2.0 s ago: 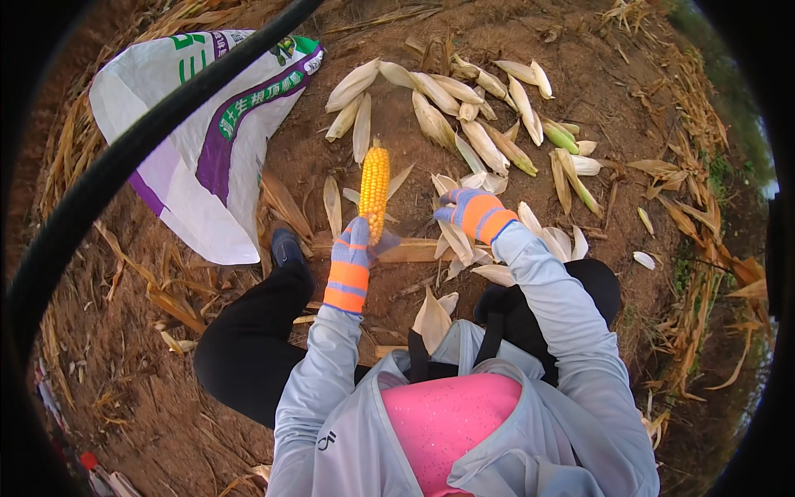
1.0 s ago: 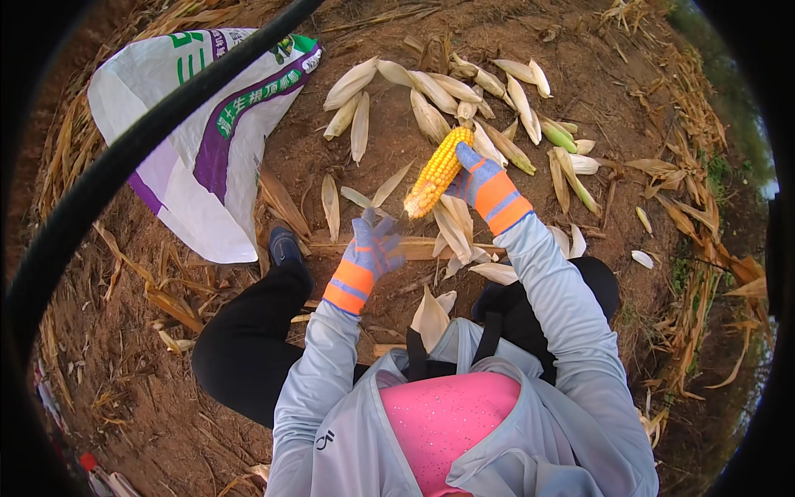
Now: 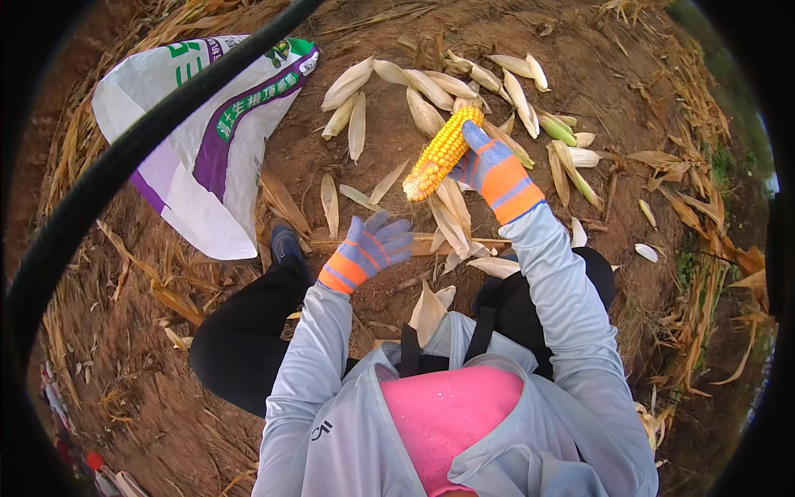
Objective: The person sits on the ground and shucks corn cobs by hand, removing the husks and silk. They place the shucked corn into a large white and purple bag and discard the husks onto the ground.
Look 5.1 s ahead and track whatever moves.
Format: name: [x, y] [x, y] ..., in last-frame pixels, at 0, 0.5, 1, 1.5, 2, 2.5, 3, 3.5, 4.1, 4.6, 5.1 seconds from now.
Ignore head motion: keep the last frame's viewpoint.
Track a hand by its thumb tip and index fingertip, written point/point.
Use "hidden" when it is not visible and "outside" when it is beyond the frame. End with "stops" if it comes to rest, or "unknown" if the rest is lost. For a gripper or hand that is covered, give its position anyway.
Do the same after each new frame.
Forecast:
shucked yellow corn cob: [443, 153] [424, 169] [397, 199] [383, 195] [384, 195] [375, 193] [351, 191] [370, 200] [391, 194] [381, 192] [358, 185]
left hand: [402, 259]/[396, 254] [373, 215]/[368, 203] [408, 241]/[376, 197] [395, 239]/[367, 194] [394, 234]/[367, 198] [371, 220]/[362, 199] [345, 210]/[341, 193] [352, 213]/[360, 197] [383, 227]/[379, 204] [368, 221]/[373, 204] [344, 213]/[352, 198]
right hand: [469, 128]/[452, 126] [439, 146]/[431, 154] [401, 186]/[406, 189] [405, 184]/[398, 189] [392, 196]/[397, 195] [394, 192]/[391, 197] [390, 273]/[390, 259] [393, 210]/[396, 205] [406, 174]/[400, 184] [406, 181]/[409, 188] [411, 265]/[414, 255]

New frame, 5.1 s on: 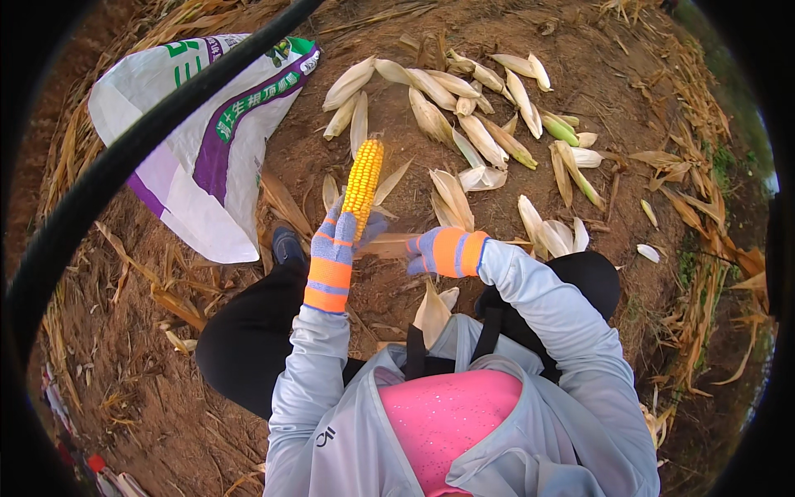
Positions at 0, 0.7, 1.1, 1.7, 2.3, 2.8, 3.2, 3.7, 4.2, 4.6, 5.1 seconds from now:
shucked yellow corn cob: [363, 186] [385, 188] [366, 185] [392, 196] [391, 195] [390, 192] [386, 197] [410, 167] [428, 145] [428, 158] [409, 174]
left hand: [349, 215]/[356, 200] [375, 223]/[367, 201] [348, 214]/[355, 195] [376, 221]/[382, 207] [382, 223]/[386, 226] [422, 268]/[411, 265] [395, 222]/[393, 227] [397, 248]/[387, 238] [395, 245]/[393, 238] [387, 268]/[381, 274] [392, 210]/[374, 174]
right hand: [417, 268]/[420, 258] [389, 216]/[389, 218] [424, 280]/[433, 260] [411, 179]/[399, 182] [411, 180]/[401, 182] [411, 176]/[401, 179] [407, 183]/[397, 185] [439, 152]/[426, 159] [480, 129]/[462, 133] [460, 138]/[442, 147] [428, 156]/[420, 165]

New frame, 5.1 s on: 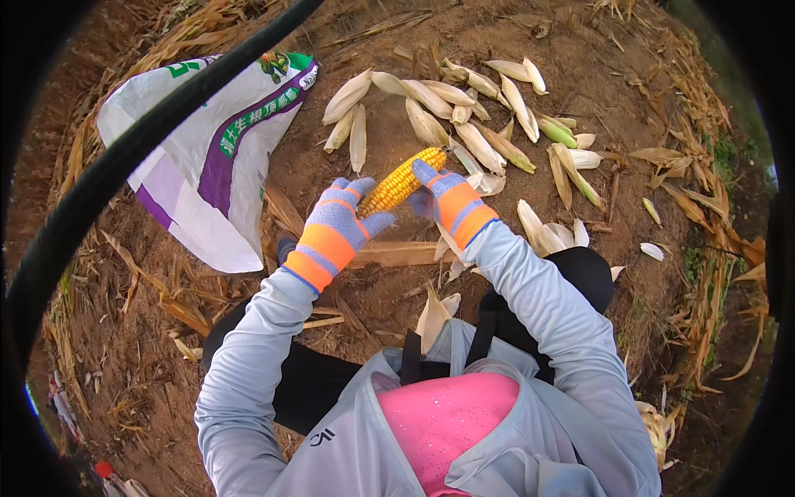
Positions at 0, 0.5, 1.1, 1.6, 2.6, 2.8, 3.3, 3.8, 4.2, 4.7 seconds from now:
shucked yellow corn cob: [401, 183] [392, 165] [366, 166] [368, 163] [393, 169] [391, 168] [397, 179] [398, 179] [392, 222] [372, 228]
left hand: [385, 218]/[367, 184] [375, 195]/[370, 192] [329, 186]/[352, 200] [331, 184]/[356, 199] [350, 185]/[377, 200] [364, 195]/[382, 198] [388, 217]/[391, 233] [384, 258]/[371, 224] [384, 251]/[377, 230] [374, 264]/[355, 240]
right hand: [419, 165]/[413, 174] [384, 187]/[385, 196] [407, 153]/[397, 158] [393, 231]/[393, 221] [415, 146]/[401, 159] [417, 145]/[402, 157] [423, 153]/[408, 162] [422, 165]/[405, 163] [400, 227]/[384, 214] [422, 190]/[416, 185]

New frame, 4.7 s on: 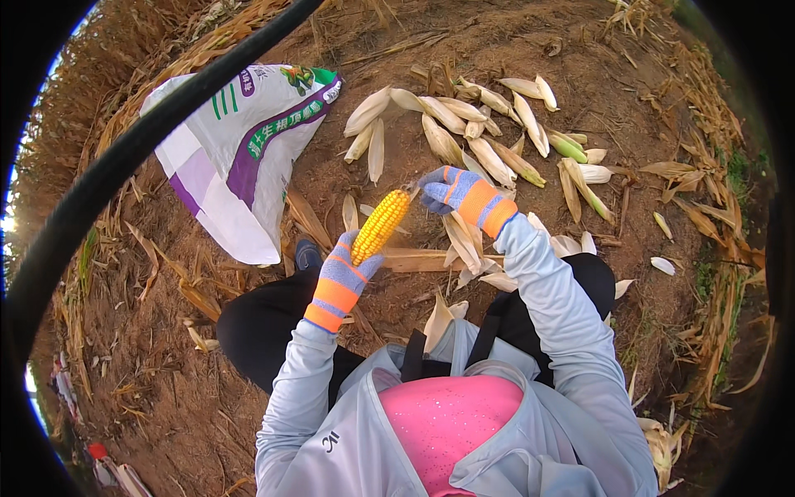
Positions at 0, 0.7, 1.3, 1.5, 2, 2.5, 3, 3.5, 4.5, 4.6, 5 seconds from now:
shucked yellow corn cob: [380, 226] [389, 237] [398, 196] [379, 178] [313, 244] [340, 203] [342, 204] [346, 194] [344, 201] [347, 209] [350, 226]
left hand: [380, 259]/[365, 237] [387, 276]/[376, 249] [371, 219]/[372, 191] [351, 197]/[353, 167] [314, 257]/[301, 258] [342, 214]/[335, 216] [340, 215]/[342, 223] [351, 206]/[347, 212] [332, 208]/[353, 216] [339, 215]/[355, 226] [346, 228]/[356, 245]
right hand: [427, 192]/[422, 189] [420, 194]/[418, 207] [436, 167]/[438, 178] [455, 171]/[454, 178] [438, 233]/[449, 223] [426, 243]/[433, 234] [421, 250]/[426, 242] [414, 257]/[418, 248] [418, 260]/[418, 248] [413, 261]/[415, 252] [409, 264]/[410, 252]

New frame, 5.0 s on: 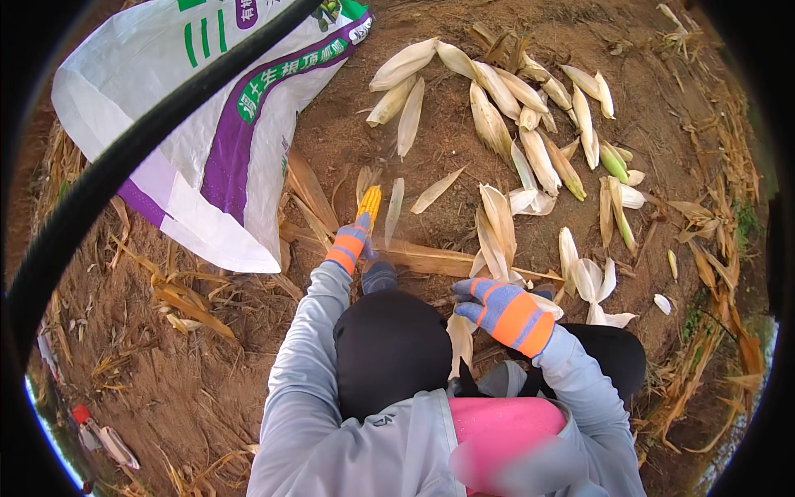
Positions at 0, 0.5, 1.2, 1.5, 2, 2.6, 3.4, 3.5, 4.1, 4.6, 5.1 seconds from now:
shucked yellow corn cob: [368, 209] [289, 288] [257, 259] hidden hidden hidden hidden hidden hidden hidden hidden
corn ear in pale husk: [539, 160] [539, 160] [539, 160] [539, 160] [539, 160] [533, 150] [576, 162] [578, 165] [529, 185] [495, 129] [412, 116]
tan corn husk leaf: hidden hidden hidden hidden hidden hidden hidden hidden hidden [574, 158] [574, 183]
left hand: [364, 212]/[372, 232] [300, 316]/[295, 303] [266, 275]/[267, 274] [229, 190]/[208, 177] [424, 335]/[402, 270] [424, 282]/[431, 237] [473, 278]/[477, 242] [499, 220]/[498, 196] [515, 171]/[521, 156] [505, 143]/[482, 123] [415, 104]/[400, 104]
right hand: [460, 311]/[459, 289] [464, 307]/[461, 287] [467, 297]/[468, 284] [465, 297]/[468, 283] [507, 224]/[511, 225] [534, 176]/[549, 169] [594, 176]/[573, 173] [599, 185]/[572, 176] [557, 214]/[523, 202] [555, 176]/[554, 173] [545, 201]/[542, 183]

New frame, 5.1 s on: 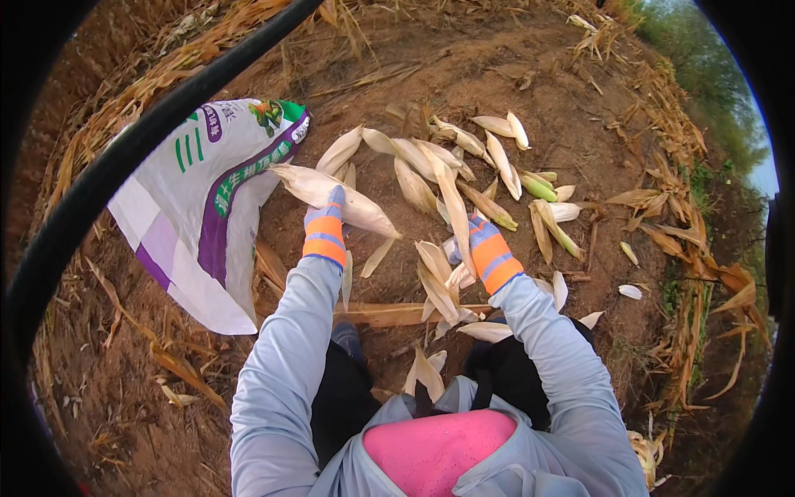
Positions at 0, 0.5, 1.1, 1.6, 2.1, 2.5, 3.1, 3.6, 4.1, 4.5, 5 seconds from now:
corn ear in pale husk: [335, 199] [399, 215] [429, 224] [415, 217] [388, 210] [355, 190] [357, 199] [356, 206] [398, 214] [419, 216] [427, 227]
tan corn husk leaf: [455, 211] [494, 294] [494, 294] [494, 294] [494, 294] [494, 294] [494, 294] [494, 294] hidden hidden hidden
wide cream corn husk leaf: hidden hidden hidden hidden [439, 204] [482, 184] [435, 246] [454, 268] [477, 294] stops
left hand: [335, 189]/[327, 191] [405, 219]/[398, 204] [428, 236]/[419, 215] [411, 218]/[404, 204] [385, 197]/[378, 198] [322, 177]/[325, 181] [330, 174]/[326, 183] [324, 177]/[325, 185] [398, 193]/[393, 196] [395, 195]/[414, 200] [422, 215]/[424, 212]
right hand: [451, 236]/[448, 223] [443, 230]/[442, 219] [444, 213]/[440, 214] [444, 210]/[439, 211] [464, 200]/[460, 200] [517, 194]/[511, 191] [427, 251]/[431, 240] [490, 248]/[496, 231] [415, 241]/[422, 209] [432, 215]/[419, 213] [440, 212]/[445, 208]

